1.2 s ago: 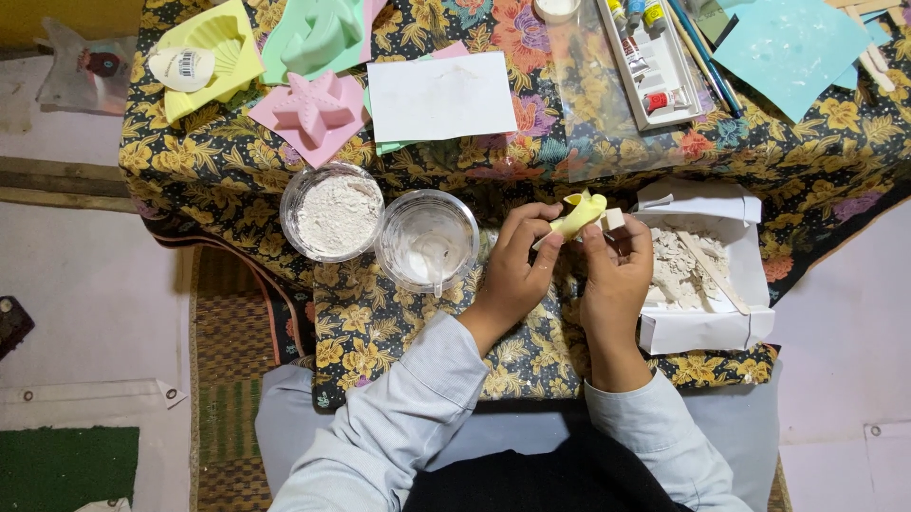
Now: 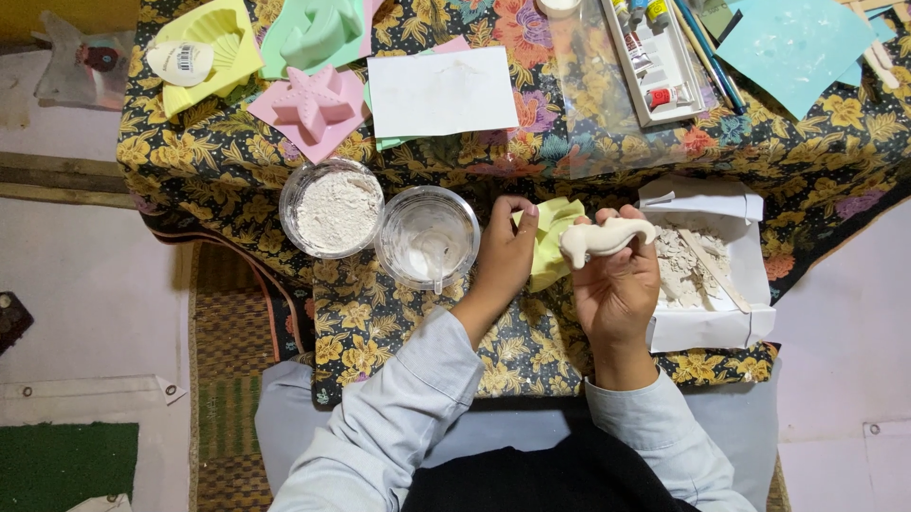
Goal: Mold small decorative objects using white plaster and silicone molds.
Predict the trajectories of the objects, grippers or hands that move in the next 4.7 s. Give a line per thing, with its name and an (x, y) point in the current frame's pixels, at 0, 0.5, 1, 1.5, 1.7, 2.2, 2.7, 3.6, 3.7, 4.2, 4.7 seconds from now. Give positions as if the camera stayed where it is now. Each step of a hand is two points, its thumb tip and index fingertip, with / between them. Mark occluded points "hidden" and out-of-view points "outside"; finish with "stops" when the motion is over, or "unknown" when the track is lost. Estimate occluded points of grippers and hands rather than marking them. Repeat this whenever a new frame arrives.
yellow silicone seahorse mold: (549, 239) (550, 226) (542, 235) (542, 235) (542, 235) (542, 235) (542, 235) (570, 252) (572, 254) (587, 266) (600, 295)
white plaster seahorse figure: (606, 239) (605, 255) (594, 271) (568, 242) (561, 238) (566, 225) (533, 210) (546, 222) (548, 221) (547, 220) (540, 219)
left hand: (530, 207)/(530, 212) (547, 222)/(547, 196) (557, 255)/(580, 235) (554, 231)/(554, 222) (559, 232)/(551, 219) (554, 223)/(556, 198) (516, 197)/(534, 177) (533, 206)/(560, 185) (532, 210)/(557, 191) (534, 205)/(560, 199) (529, 203)/(558, 196)
right hand: (624, 248)/(624, 213) (624, 272)/(636, 242) (601, 290)/(626, 276) (580, 294)/(608, 217) (579, 255)/(573, 235) (563, 247)/(585, 228) (575, 230)/(587, 200) (567, 249)/(589, 213) (586, 249)/(599, 215) (600, 252)/(596, 217) (593, 261)/(590, 262)

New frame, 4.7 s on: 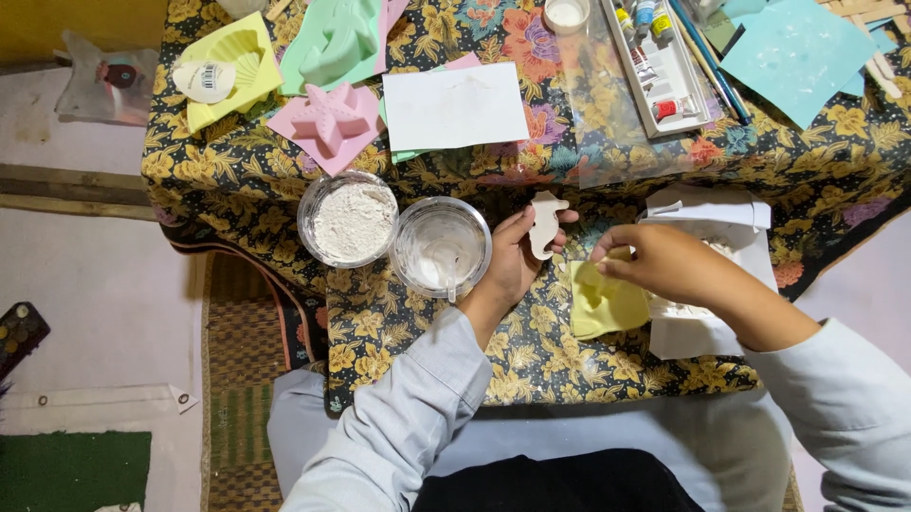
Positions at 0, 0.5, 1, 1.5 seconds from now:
yellow silicone seahorse mold: (606, 297) (610, 286) (556, 175) (477, 13)
right hand: (599, 263)/(596, 265) (632, 255)/(608, 243) unknown

